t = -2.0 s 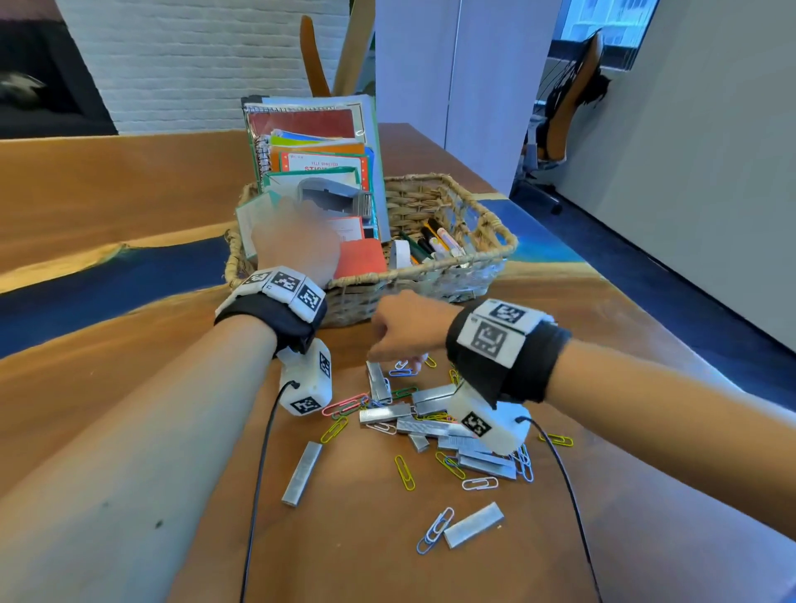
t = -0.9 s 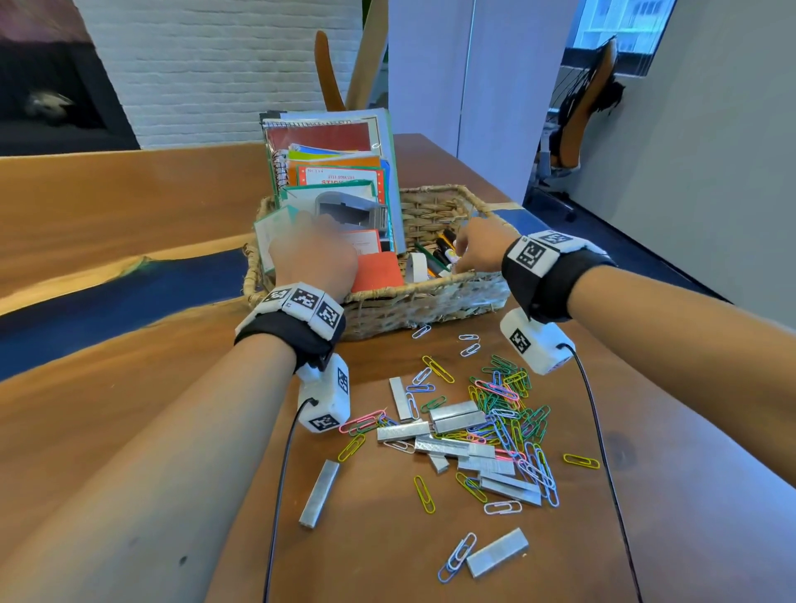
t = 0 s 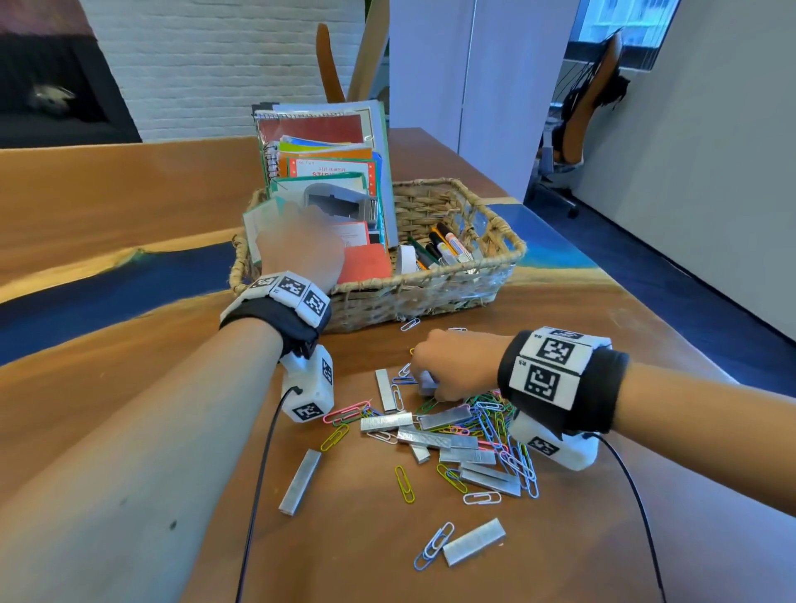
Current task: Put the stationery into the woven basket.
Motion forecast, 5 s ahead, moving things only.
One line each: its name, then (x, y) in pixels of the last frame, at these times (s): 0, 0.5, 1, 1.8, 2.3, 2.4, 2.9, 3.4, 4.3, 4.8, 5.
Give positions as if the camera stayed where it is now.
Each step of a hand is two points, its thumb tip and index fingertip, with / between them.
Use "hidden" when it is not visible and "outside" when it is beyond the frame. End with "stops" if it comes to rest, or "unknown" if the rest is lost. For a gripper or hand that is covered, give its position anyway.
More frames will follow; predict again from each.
silver staple strip: (386, 389) (386, 389) (386, 389) (437, 270) hidden hidden hidden hidden hidden hidden hidden
silver staple strip: (445, 416) (445, 416) (445, 416) (445, 416) (445, 416) (445, 416) (445, 416) (437, 377) hidden hidden hidden
right hand: (436, 390)/(435, 391) (478, 228)/(470, 223) (403, 311)/(418, 322) (420, 246)/(421, 240) (468, 246)/(468, 259) (464, 243)/(467, 253) (427, 372)/(423, 370) (438, 393)/(441, 389) (470, 248)/(466, 246) (385, 346)/(385, 347) (386, 429)/(393, 414)

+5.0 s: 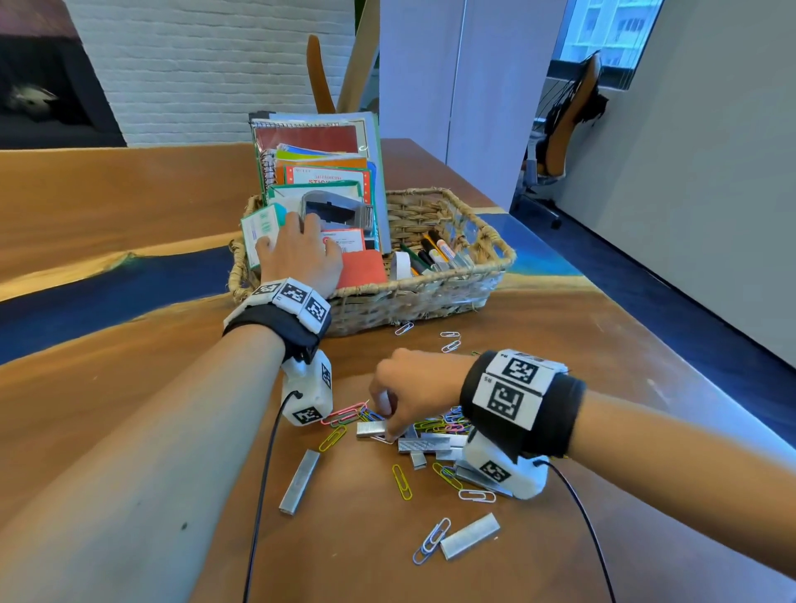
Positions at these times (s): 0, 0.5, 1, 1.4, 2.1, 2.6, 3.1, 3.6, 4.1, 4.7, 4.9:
silver staple strip: (373, 428) (443, 229) hidden hidden hidden hidden hidden hidden hidden hidden hidden
silver staple strip: (424, 444) (424, 444) (424, 444) (424, 444) (450, 219) hidden hidden hidden hidden hidden hidden
silver staple strip: (417, 456) (417, 456) (417, 456) (417, 456) (417, 456) (417, 456) (406, 447) (441, 281) hidden hidden hidden
right hand: (382, 430)/(388, 415) (448, 240)/(460, 247) (477, 249)/(484, 252) (406, 408)/(421, 401) (451, 225)/(445, 211) (460, 246)/(467, 242) (383, 432)/(402, 411) (429, 269)/(447, 281) (469, 250)/(484, 250) (415, 389)/(428, 381) (419, 420)/(422, 401)

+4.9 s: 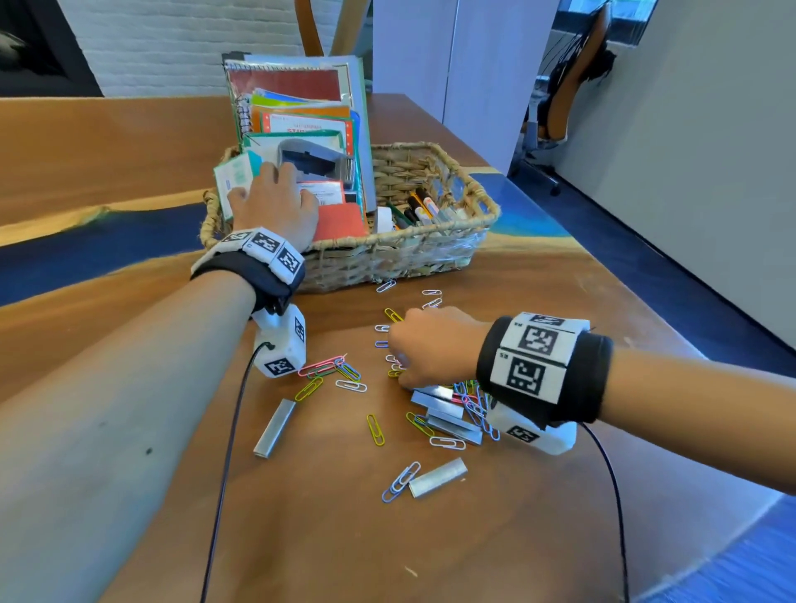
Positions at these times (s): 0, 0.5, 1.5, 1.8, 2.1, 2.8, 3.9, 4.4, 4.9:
pair of silver staple strips: (437, 400) (412, 389) (441, 175) hidden hidden hidden hidden hidden hidden
silver staple strip: (454, 421) (454, 421) (454, 421) (454, 421) (454, 421) (414, 402) (440, 181) hidden hidden
silver staple strip: (454, 430) (454, 430) (454, 430) (454, 430) (454, 430) (454, 430) (454, 430) (454, 430) (381, 378)
right hand: (394, 372)/(399, 354) (409, 368)/(394, 372) (446, 170)/(437, 166) (461, 195)/(454, 195) (411, 250)/(411, 252) (411, 408)/(411, 395) (429, 176)/(439, 166) (416, 199)/(425, 199) (382, 393)/(384, 380)

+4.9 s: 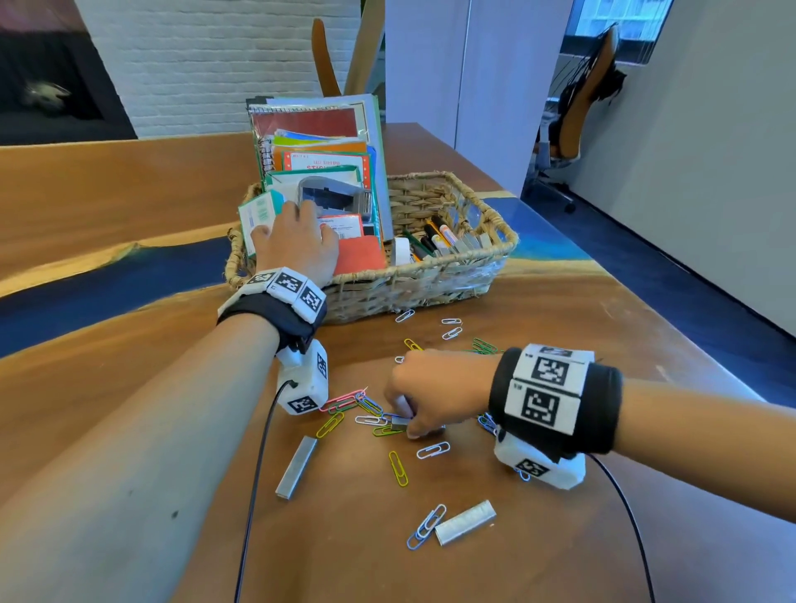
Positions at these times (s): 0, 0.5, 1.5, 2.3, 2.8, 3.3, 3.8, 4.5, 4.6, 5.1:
silver staple strip: (405, 420) (437, 203) hidden hidden hidden hidden hidden hidden hidden hidden
silver staple strip: (439, 412) (439, 412) (439, 412) (461, 197) hidden hidden hidden hidden hidden hidden
silver staple strip: (465, 522) (465, 522) (465, 522) (465, 522) (465, 522) (465, 523) (417, 331) hidden hidden hidden
left hand: (322, 219)/(316, 213) (323, 219)/(317, 210) (322, 219)/(316, 213) (322, 220)/(315, 213) (323, 220)/(316, 212) (320, 216)/(316, 213) (320, 216)/(316, 211) (308, 196)/(313, 206) (312, 205)/(317, 215) (271, 239)/(269, 243)
right hand: (405, 429)/(407, 416) (441, 206)/(447, 216) (416, 384)/(414, 375) (445, 211)/(452, 206) (442, 237)/(449, 239) (451, 528)/(444, 494) (425, 343)/(423, 336) (443, 231)/(452, 224) (396, 261)/(398, 260) (310, 460)/(280, 457)

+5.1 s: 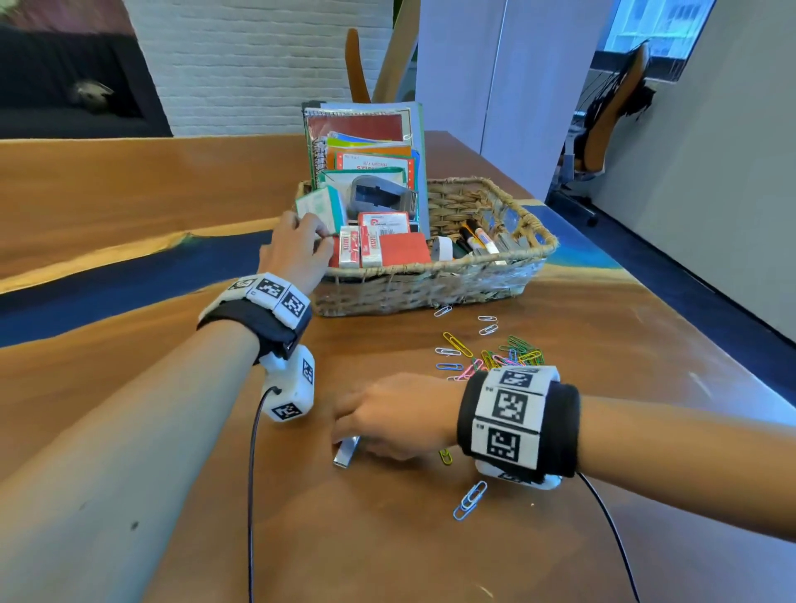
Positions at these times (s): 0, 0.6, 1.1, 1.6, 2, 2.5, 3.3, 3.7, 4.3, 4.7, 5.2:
silver staple strip: (347, 450) (479, 216) hidden hidden hidden hidden hidden hidden hidden hidden hidden
yellow paper clip: (458, 344) (458, 344) (458, 344) (458, 344) (458, 344) (456, 303) (459, 224) hidden hidden hidden hidden
white paper clip: (443, 311) (443, 311) (443, 311) (443, 311) (443, 311) (443, 311) (443, 311) (443, 311) (449, 272) (453, 245) (459, 211)
left hand: (328, 231)/(323, 235) (411, 222)/(410, 208) (446, 230)/(439, 231) (377, 204)/(361, 191) (370, 209)/(346, 191) (416, 236)/(429, 210) (442, 234)/(439, 236) (446, 240)/(437, 252) (439, 248)/(434, 250) (438, 253)/(433, 254) (439, 248)/(436, 244)
right hand: (361, 434)/(332, 431) (481, 223)/(484, 221) (479, 246)/(482, 248) (455, 302)/(460, 309) (469, 338)/(462, 340) (471, 307)/(467, 301) (469, 218)/(458, 227) (471, 292)/(461, 302) (477, 340)/(460, 334) (468, 342)/(455, 331) (463, 199)/(456, 201)

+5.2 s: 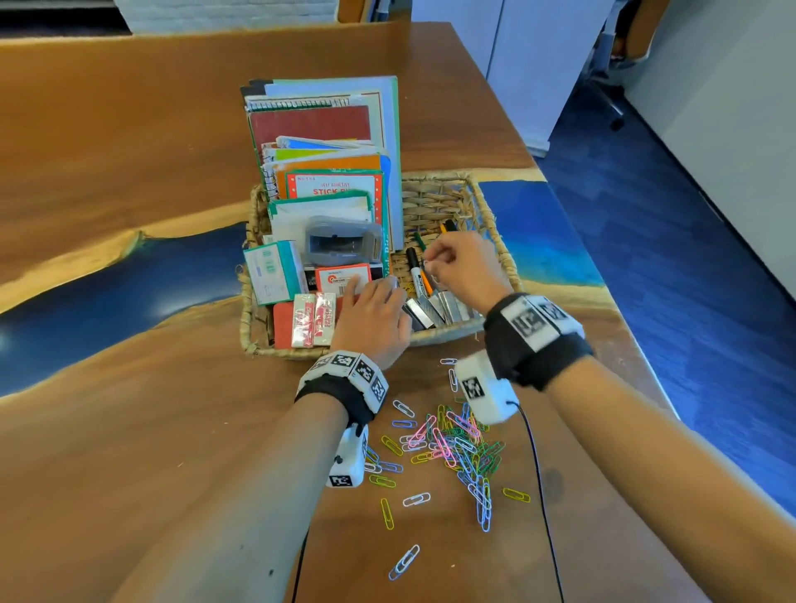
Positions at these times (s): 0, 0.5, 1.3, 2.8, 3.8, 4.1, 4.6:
white paper clip: (448, 362) (448, 362) (449, 380) hidden (450, 411) stops
left hand: (402, 307)/(402, 291) (403, 308)/(401, 299) (401, 308)/(400, 295) (471, 416)/(460, 392) (434, 406)/(442, 412) (436, 409)/(437, 410) (439, 409)/(439, 417)
right hand: (430, 258)/(422, 259) (437, 314)/(437, 306) (455, 381)/(455, 379) (488, 307)/(483, 278) (462, 404)/(460, 412) (455, 407)/(455, 416) (456, 407)/(454, 419)

